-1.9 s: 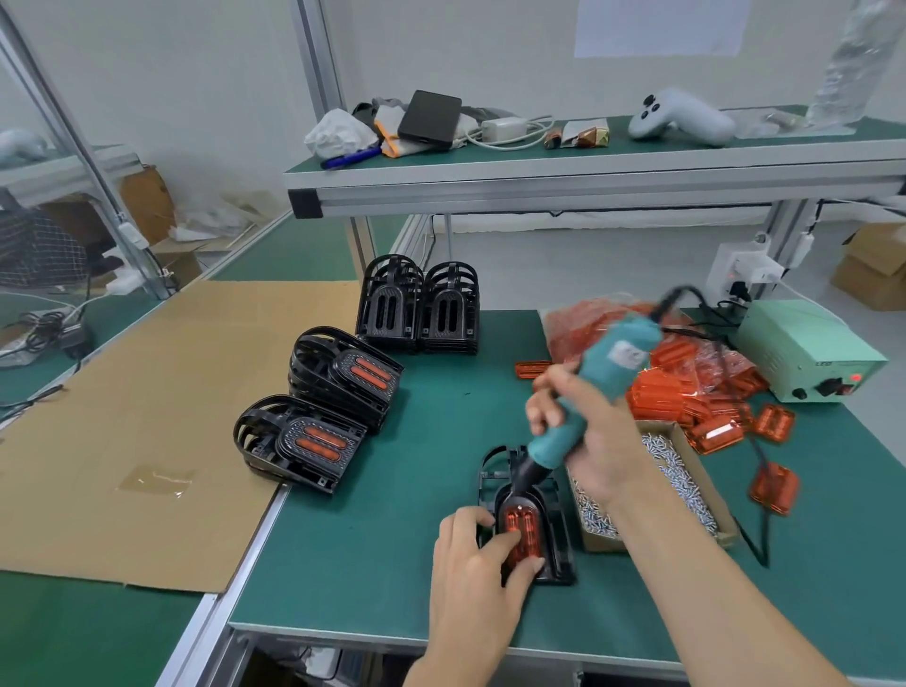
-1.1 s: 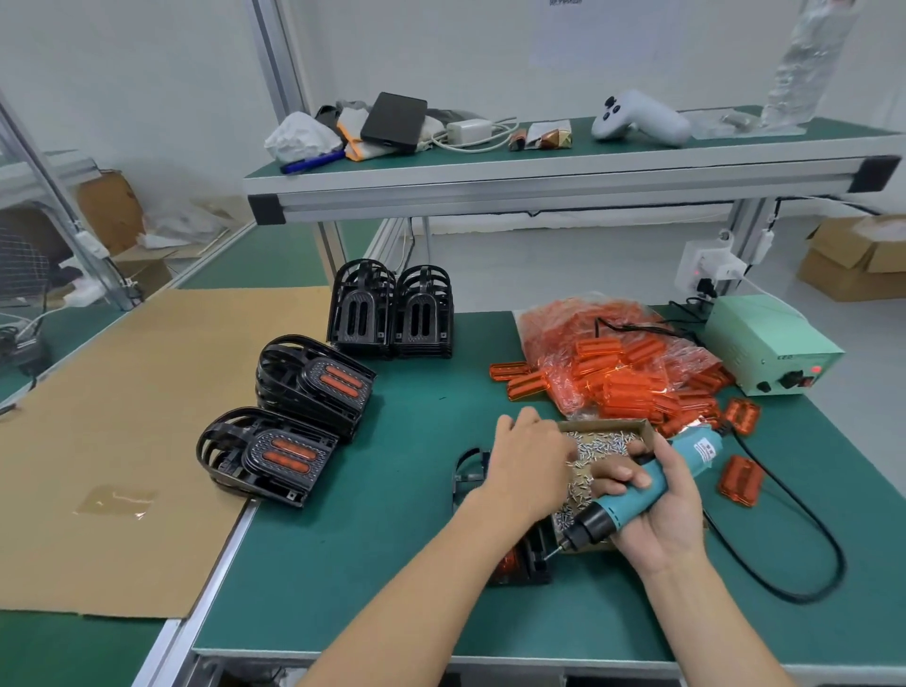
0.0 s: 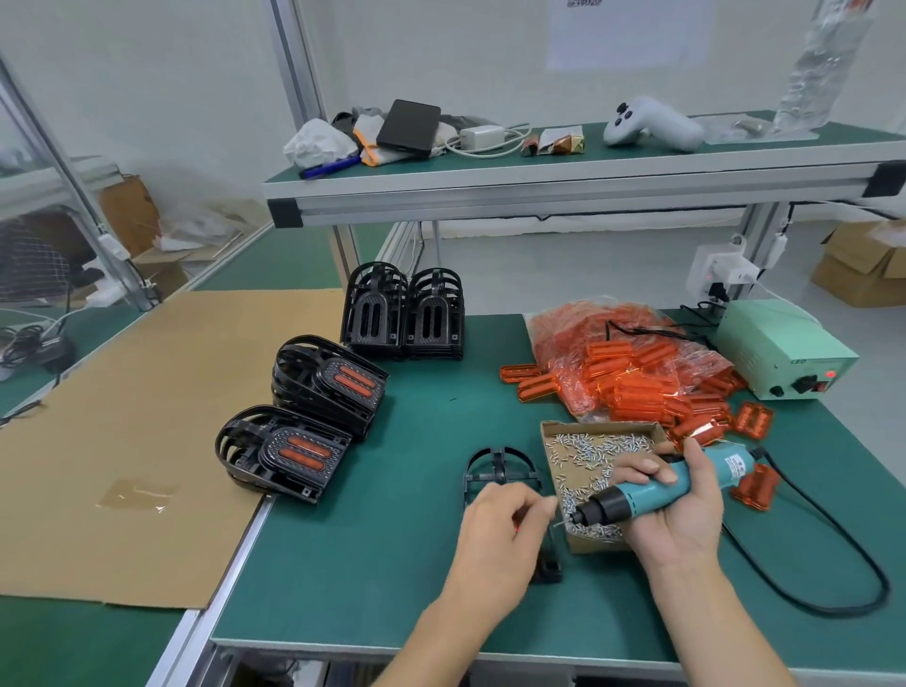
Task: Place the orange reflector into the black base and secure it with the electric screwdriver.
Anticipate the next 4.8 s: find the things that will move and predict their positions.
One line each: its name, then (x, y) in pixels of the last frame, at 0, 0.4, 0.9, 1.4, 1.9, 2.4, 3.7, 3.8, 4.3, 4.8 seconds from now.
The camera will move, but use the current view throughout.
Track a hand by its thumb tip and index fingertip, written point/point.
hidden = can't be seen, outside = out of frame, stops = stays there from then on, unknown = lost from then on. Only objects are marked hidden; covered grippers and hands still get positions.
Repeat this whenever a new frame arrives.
teal electric screwdriver: (665, 486) (651, 478) (643, 473) (637, 466) (639, 462) (633, 450) (523, 451) (510, 450) (506, 458) (515, 459)
black base with orange reflector: (508, 489) (508, 489) (508, 489) (508, 489) (508, 489) (508, 489) (500, 527) (503, 526) stops
small silver screw: hidden (534, 520) (525, 522) (524, 526) (517, 520) (515, 533) hidden hidden hidden hidden
left hand: (552, 499)/(547, 526) (527, 512)/(535, 523) (511, 511)/(524, 531) (513, 510)/(520, 533) (505, 508)/(515, 525) (516, 543)/(518, 548) (510, 563)/(508, 552) stops
right hand: (677, 436)/(664, 451) (661, 426)/(648, 445) (654, 422)/(641, 440) (636, 416)/(625, 437) (640, 410)/(631, 432) (616, 403)/(610, 425) (475, 441)/(490, 470) (462, 448)/(481, 478) (458, 459)/(477, 482) (469, 456)/(467, 466)

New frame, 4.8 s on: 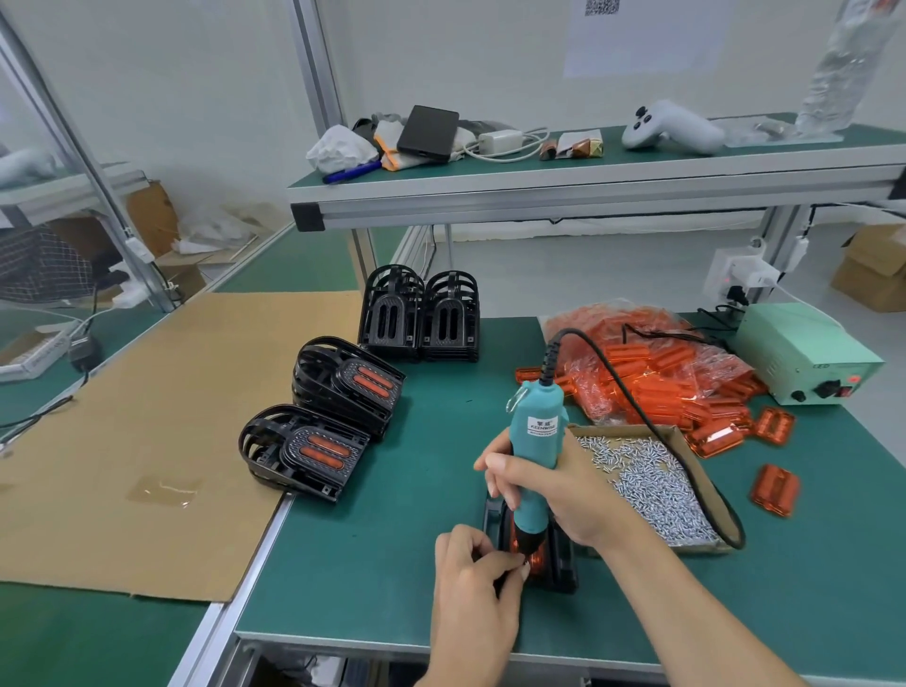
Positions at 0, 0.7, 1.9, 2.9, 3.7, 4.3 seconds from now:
teal electric screwdriver: (535, 460) (618, 429) (676, 502) stops
black base with orange reflector: (529, 531) (534, 520) (484, 500) (371, 480) (305, 439) (304, 442)
left hand: (529, 568)/(527, 559) (527, 571)/(530, 550) (453, 516)/(457, 523) (348, 487)/(348, 501) (292, 455)/(261, 465) (334, 469)/(260, 473)
right hand: (489, 456)/(487, 467) (577, 401)/(577, 418) (687, 450)/(671, 463) (670, 443)/(657, 461) stops

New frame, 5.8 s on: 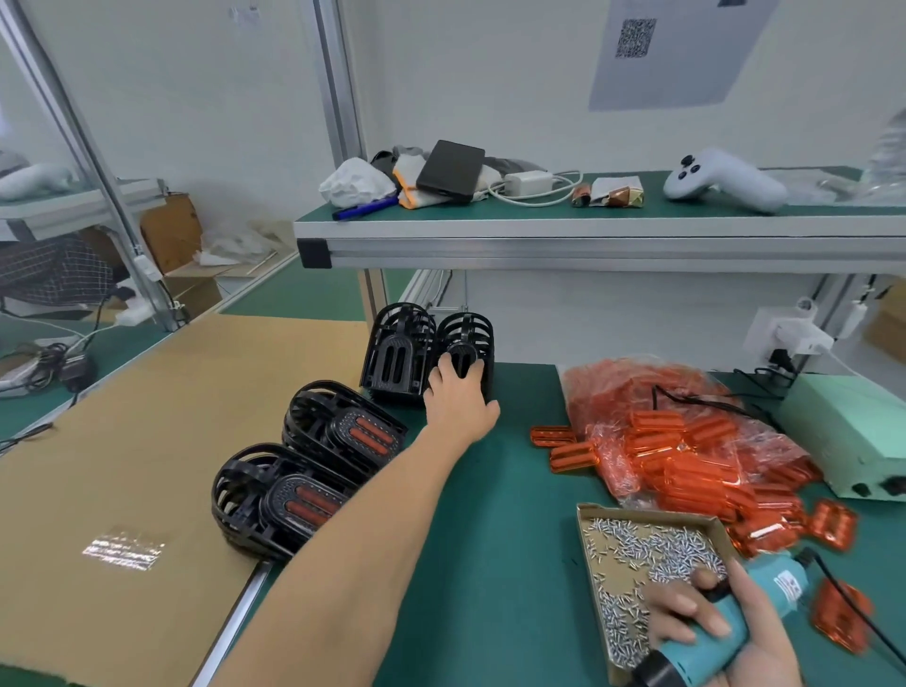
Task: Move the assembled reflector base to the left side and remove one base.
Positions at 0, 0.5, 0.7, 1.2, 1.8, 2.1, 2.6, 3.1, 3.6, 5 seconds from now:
black slotted plastic base: hidden hidden hidden (478, 387) (500, 620) (501, 622) (529, 636) (528, 645) stops
orange reflector: (572, 456) (572, 456) (572, 456) (572, 456) (572, 456) (572, 456) (572, 456) (590, 451) (545, 474) (518, 660)

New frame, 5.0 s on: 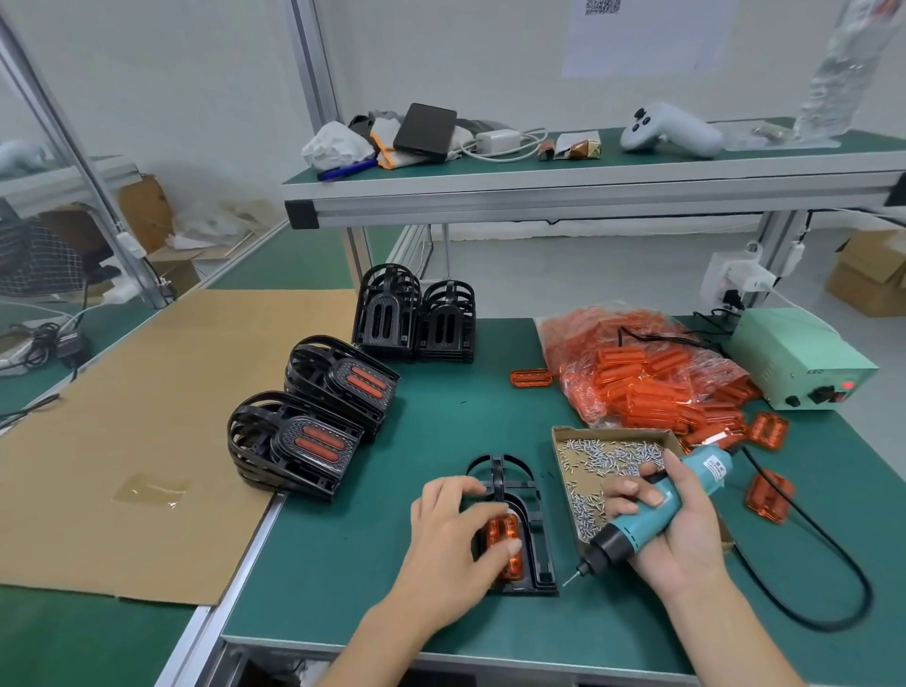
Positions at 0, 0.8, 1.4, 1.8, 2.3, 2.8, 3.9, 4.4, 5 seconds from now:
black slotted plastic base: (510, 524) (510, 521) (498, 531) (498, 530) (487, 524) (487, 524) (487, 524) (487, 524) (518, 517)
orange reflector: (504, 545) (503, 538) (490, 526) (493, 532) (493, 531) (485, 566) (482, 547) (483, 548) (512, 539)
left hand: (516, 540)/(508, 501) (529, 567)/(500, 502) (509, 549)/(479, 476) (480, 547)/(499, 491) (468, 539)/(501, 499) (455, 557)/(508, 544) (495, 578)/(491, 529) (498, 573)/(495, 536) (532, 563)/(525, 533)

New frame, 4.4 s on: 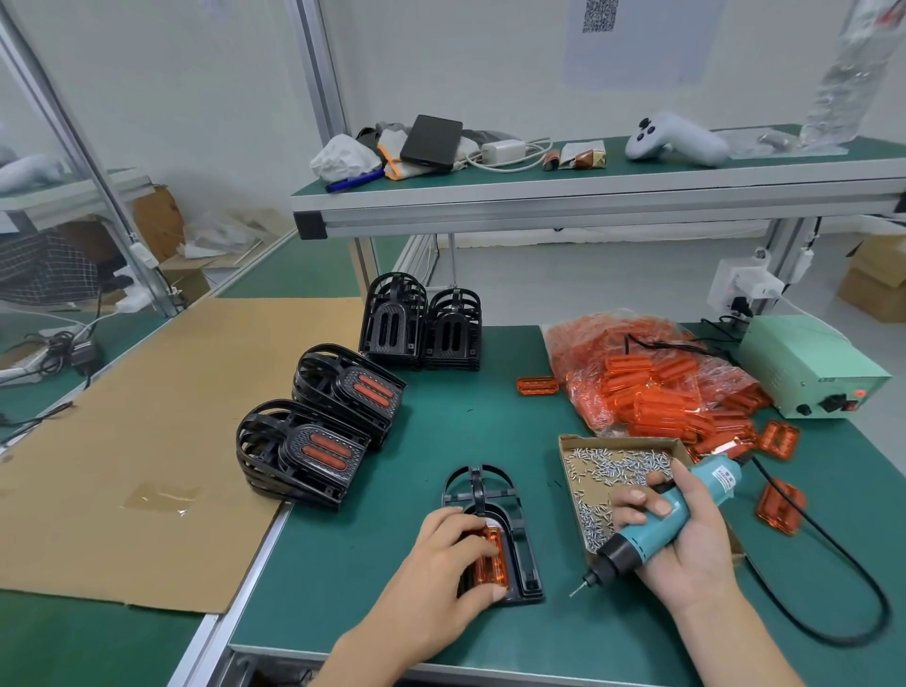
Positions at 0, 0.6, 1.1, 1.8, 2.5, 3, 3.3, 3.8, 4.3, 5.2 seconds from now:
teal electric screwdriver: (665, 518) (667, 517) (666, 519) (706, 545) (737, 586) (737, 585) (734, 587) (734, 584) (729, 584) (668, 489)
black slotted plastic base: (493, 534) (525, 527) (525, 526) (527, 526) (520, 520) stops
orange reflector: (490, 558) (519, 549) (520, 549) stops
small silver screw: hidden hidden hidden hidden hidden hidden hidden hidden (586, 616) (537, 545)
left hand: (505, 584)/(502, 546) (539, 573)/(532, 543) (548, 578)/(535, 547) (549, 577)/(538, 545) (608, 520)/(613, 514) (634, 499)/(627, 510) (582, 534)/(581, 560) (561, 586)/(556, 562) (576, 601)/(586, 601) (530, 555)/(537, 553)
right hand: (664, 460)/(652, 480) (668, 459)/(656, 480) (666, 461)/(656, 480) (715, 490)/(692, 506) (752, 528)/(727, 543) (755, 527)/(729, 547) (754, 530)/(727, 545) (751, 531)/(733, 550) (744, 529)/(725, 548) (660, 437)/(650, 461)

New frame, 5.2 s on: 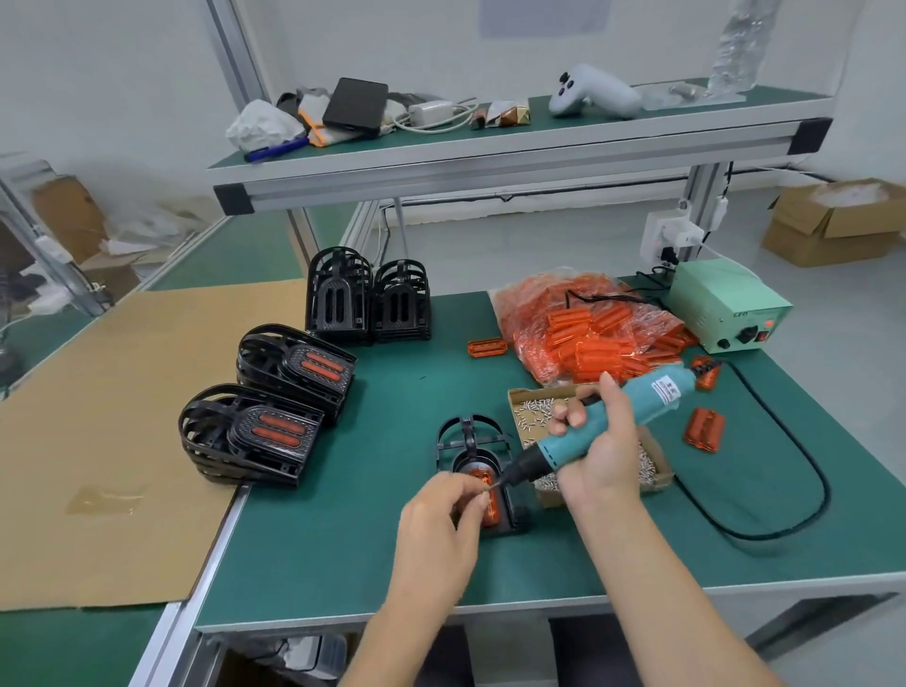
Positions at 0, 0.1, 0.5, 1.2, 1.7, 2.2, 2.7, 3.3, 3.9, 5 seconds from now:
teal electric screwdriver: (602, 422) (583, 396) (517, 367) (475, 370) (471, 371) (485, 357) (674, 479) (676, 498) stops
black slotted plastic base: (480, 475) (480, 475) (486, 475) (486, 476) (482, 478) (481, 475) (490, 468) (477, 430) stops
orange reflector: hidden hidden hidden hidden hidden hidden hidden hidden (593, 355) (455, 484)
small silver screw: (488, 489) (481, 470) hidden hidden hidden hidden hidden hidden hidden hidden
left hand: (484, 500)/(490, 496) (475, 479)/(480, 476) (482, 467)/(480, 461) (473, 473)/(470, 461) (477, 488)/(469, 464) (475, 485)/(471, 465) (490, 450)/(492, 457) (590, 365)/(598, 345) (580, 368)/(578, 358) (444, 498)/(446, 475)
right hand: (593, 376)/(584, 399) (556, 356)/(558, 373) (483, 351)/(494, 358) (439, 363)/(451, 380) (436, 368)/(452, 397) (444, 348)/(462, 375) (674, 434)/(665, 450) (669, 455)/(661, 466) stops

